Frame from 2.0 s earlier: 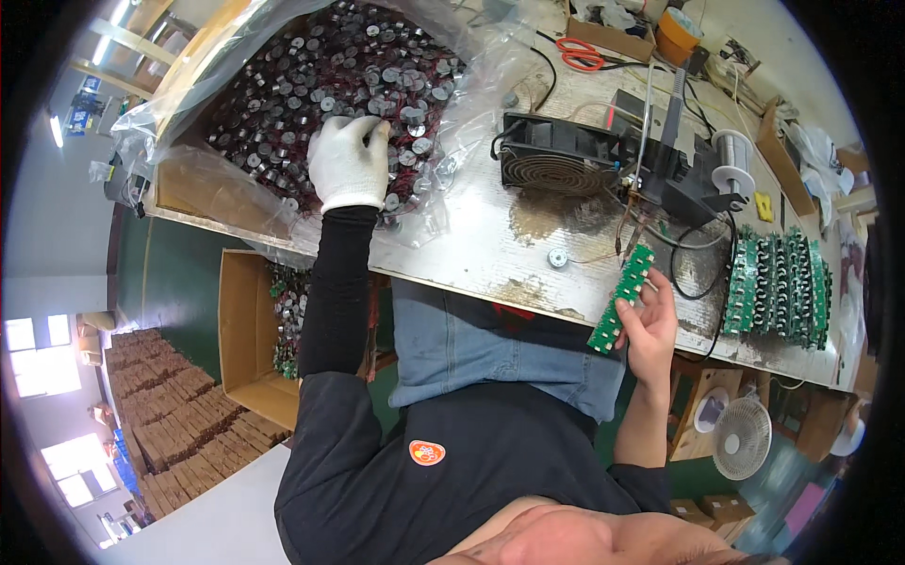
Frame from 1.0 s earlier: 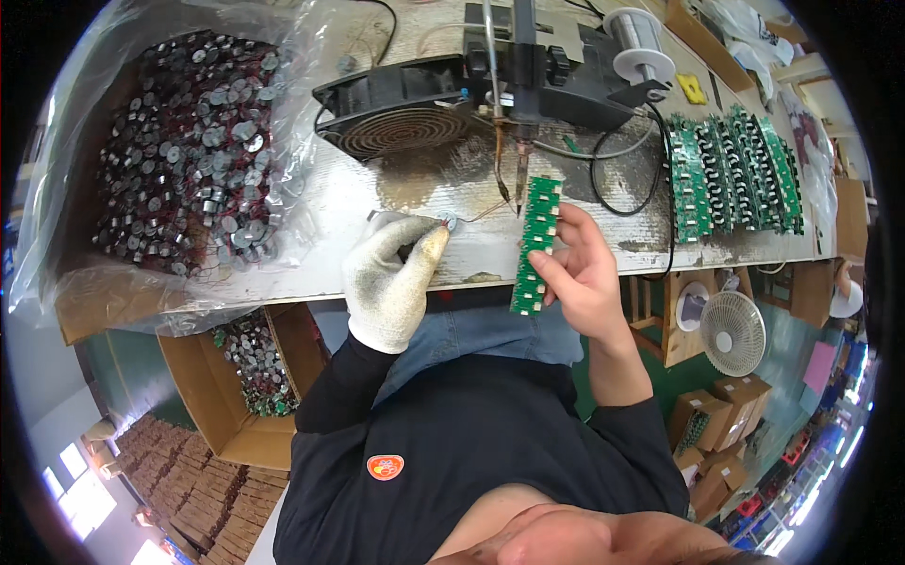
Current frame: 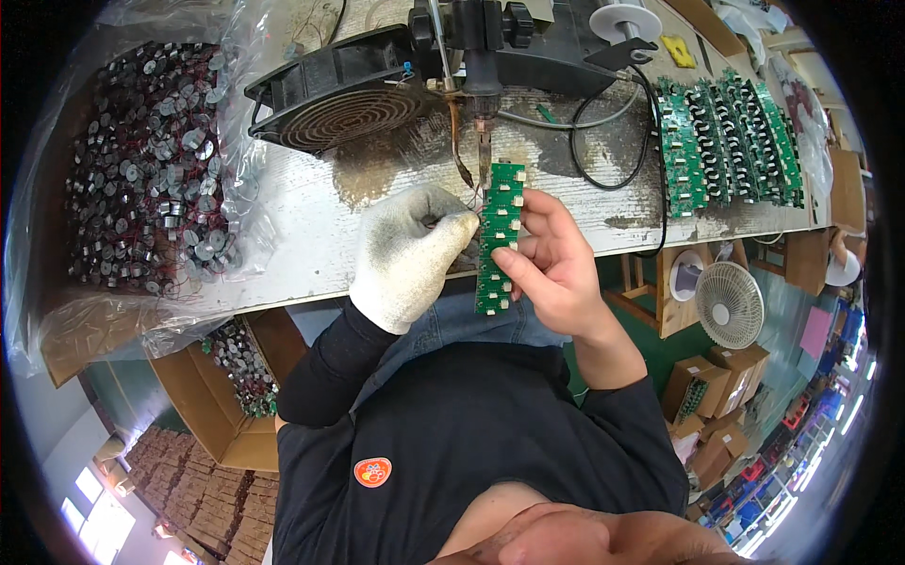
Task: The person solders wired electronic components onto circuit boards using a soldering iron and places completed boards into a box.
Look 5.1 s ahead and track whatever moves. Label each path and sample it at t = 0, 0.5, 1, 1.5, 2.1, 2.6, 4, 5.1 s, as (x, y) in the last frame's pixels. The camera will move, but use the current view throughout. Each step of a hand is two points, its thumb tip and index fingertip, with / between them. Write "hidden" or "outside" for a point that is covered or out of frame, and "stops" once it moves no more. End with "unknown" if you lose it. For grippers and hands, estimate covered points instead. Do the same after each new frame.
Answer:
long green circuit board: (501, 237) (499, 240) (499, 243) (499, 244) (522, 206) (520, 200) (505, 211) (501, 214)
round silver wired buzzer: (415, 209) (415, 209) (415, 209) (415, 209) (415, 209) (415, 209) (415, 209) (391, 157)
left hand: (468, 221)/(468, 225) (466, 223)/(469, 228) (467, 213)/(466, 222) (471, 214)/(470, 223) (246, 255)/(226, 260) (207, 247)/(181, 240) (401, 232)/(412, 223) (469, 214)/(469, 221)
right hand: (504, 258)/(509, 197) (500, 259)/(506, 196) (500, 264)/(508, 202) (500, 265)/(508, 204) (513, 232)/(537, 164) (512, 225)/(533, 160) (499, 248)/(521, 170) (497, 256)/(520, 170)

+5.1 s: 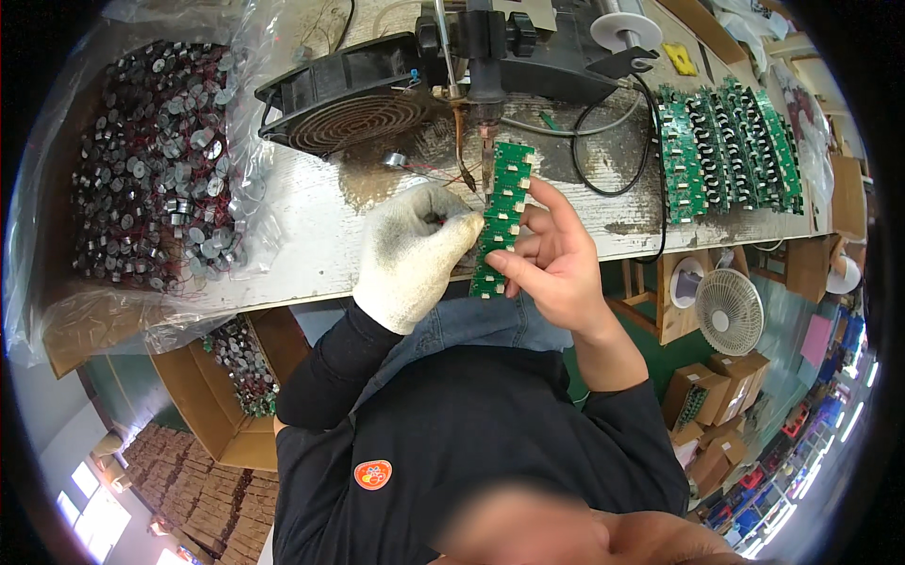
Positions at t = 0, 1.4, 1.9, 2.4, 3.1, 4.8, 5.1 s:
long green circuit board: (503, 219) (501, 228) (502, 228) (506, 226) (516, 209) (500, 198) (503, 203)
left hand: (472, 218)/(471, 225) (461, 217)/(462, 220) (460, 217)/(460, 221) (465, 212)/(465, 220) (397, 237)/(371, 198) (400, 223)/(395, 214) (451, 226)/(446, 220)
right hand: (498, 260)/(523, 176) (496, 267)/(520, 185) (495, 267)/(518, 188) (498, 265)/(521, 185) (509, 243)/(533, 170) (496, 254)/(521, 166) (499, 263)/(514, 184)

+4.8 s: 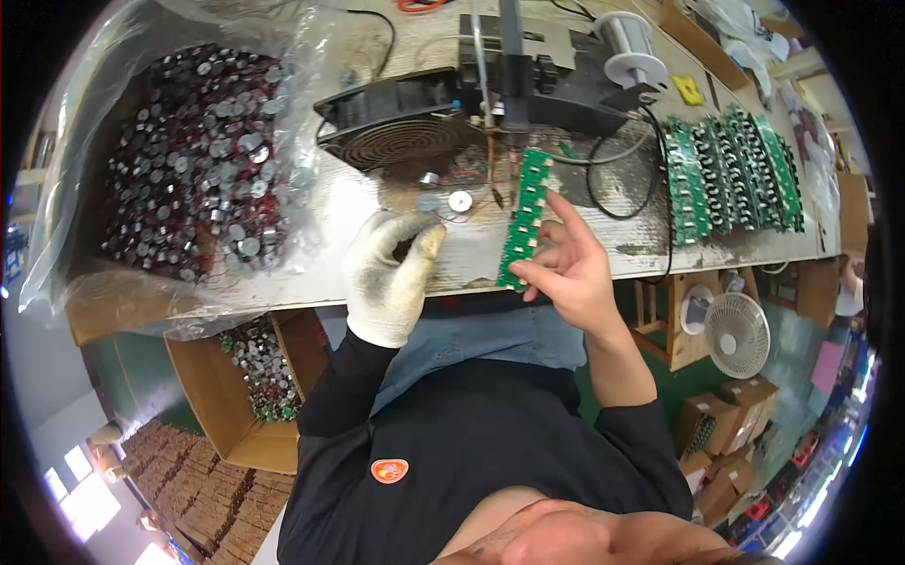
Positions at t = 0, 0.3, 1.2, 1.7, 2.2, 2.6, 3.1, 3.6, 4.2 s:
left hand: (437, 235)/(432, 227) (481, 241)/(477, 236) (495, 235)/(492, 239) (495, 236)/(493, 240) (493, 235)/(491, 237) (492, 246)/(480, 232) (262, 204)/(280, 202) (171, 113)/(191, 113) (163, 105)/(190, 106)
right hand: (520, 269)/(545, 191) (523, 277)/(538, 207) (524, 276)/(544, 201) (522, 280)/(543, 208) (523, 280)/(545, 208) (521, 277)/(546, 208) (557, 261)/(589, 224) (296, 402)/(275, 386) (308, 425)/(292, 421)

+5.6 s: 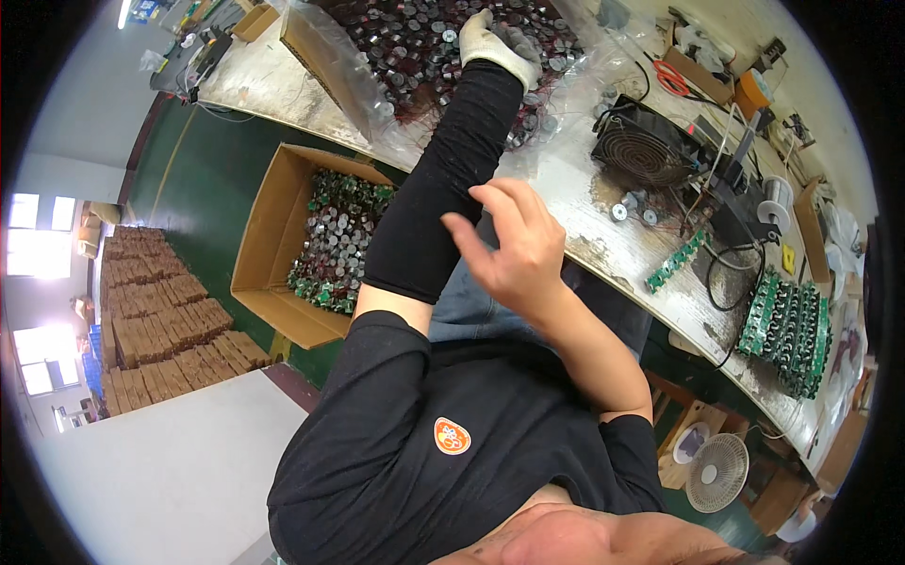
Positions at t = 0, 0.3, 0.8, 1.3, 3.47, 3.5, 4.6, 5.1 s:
left hand: (485, 9)/(494, 24) (492, 17)/(501, 29) (495, 22)/(504, 36) (490, 8)/(497, 24) (590, 217)/(588, 201) (593, 225)/(591, 206) (641, 258)/(635, 263) (648, 253)/(642, 256)
right hand: (465, 212)/(479, 194) (447, 227)/(442, 212) (441, 241)/(440, 228) (478, 229)/(480, 214) (652, 288)/(686, 272) (650, 286)/(687, 269) (655, 289)/(677, 261) (658, 288)/(680, 260)

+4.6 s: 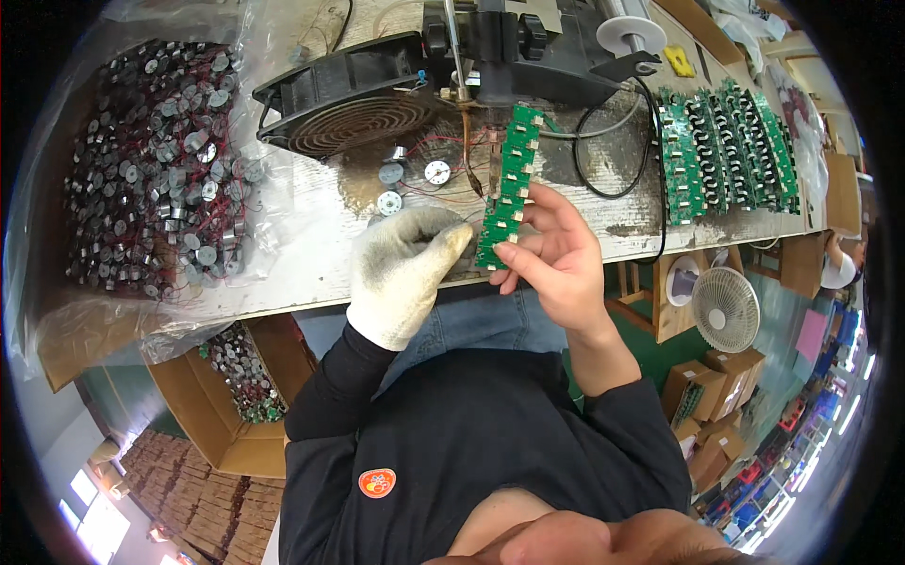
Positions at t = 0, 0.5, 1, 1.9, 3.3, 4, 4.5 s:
long green circuit board: (511, 186) (517, 182) (520, 184) (516, 188) (531, 168) stops
round silver wired buzzer: (437, 172) (435, 167) (451, 155) stops
round silver wired buzzer: (389, 202) (396, 199) (409, 196) stops
round silver wired buzzer: hidden hidden hidden hidden hidden (241, 251) (289, 243)
left hand: (461, 233)/(463, 234) (464, 224)/(464, 222) (464, 226)/(464, 227) (464, 228)/(464, 230) (258, 174)/(242, 157) (207, 219)/(208, 207) (271, 242)/(266, 235)
right hand: (506, 252)/(519, 187) (508, 251)/(522, 186) (510, 253)/(527, 186) (505, 258)/(519, 193) (521, 223)/(537, 171) stops

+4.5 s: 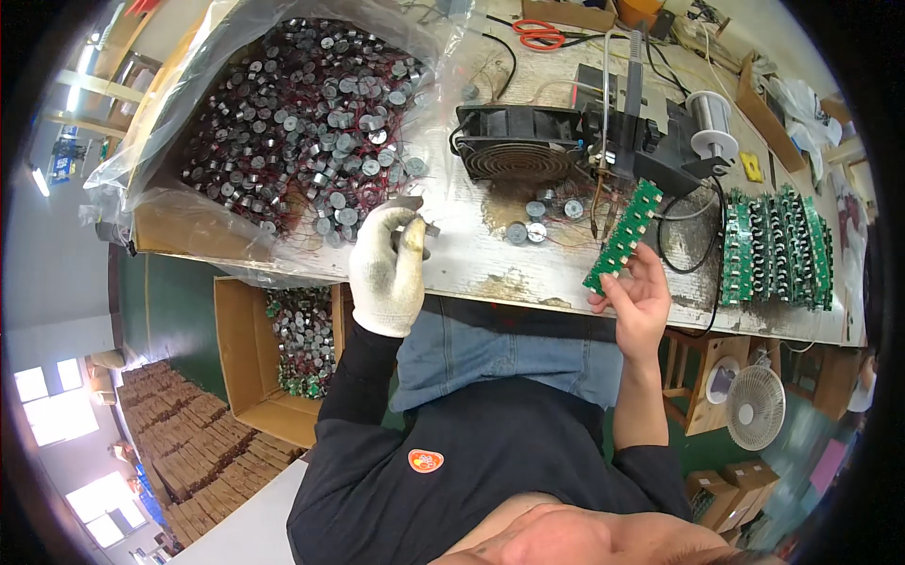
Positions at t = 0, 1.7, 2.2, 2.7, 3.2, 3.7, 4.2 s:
round silver wired buzzer: (573, 209) (573, 209) (573, 205) (574, 201) (591, 197) stops
round silver wired buzzer: (431, 232) (532, 299) hidden hidden hidden hidden hidden
left hand: (418, 225)/(414, 219) (545, 266)/(545, 268) (574, 265)/(570, 265) (573, 256)/(570, 258) (573, 259)/(570, 262) (577, 268)/(569, 268) (578, 264)/(572, 266)

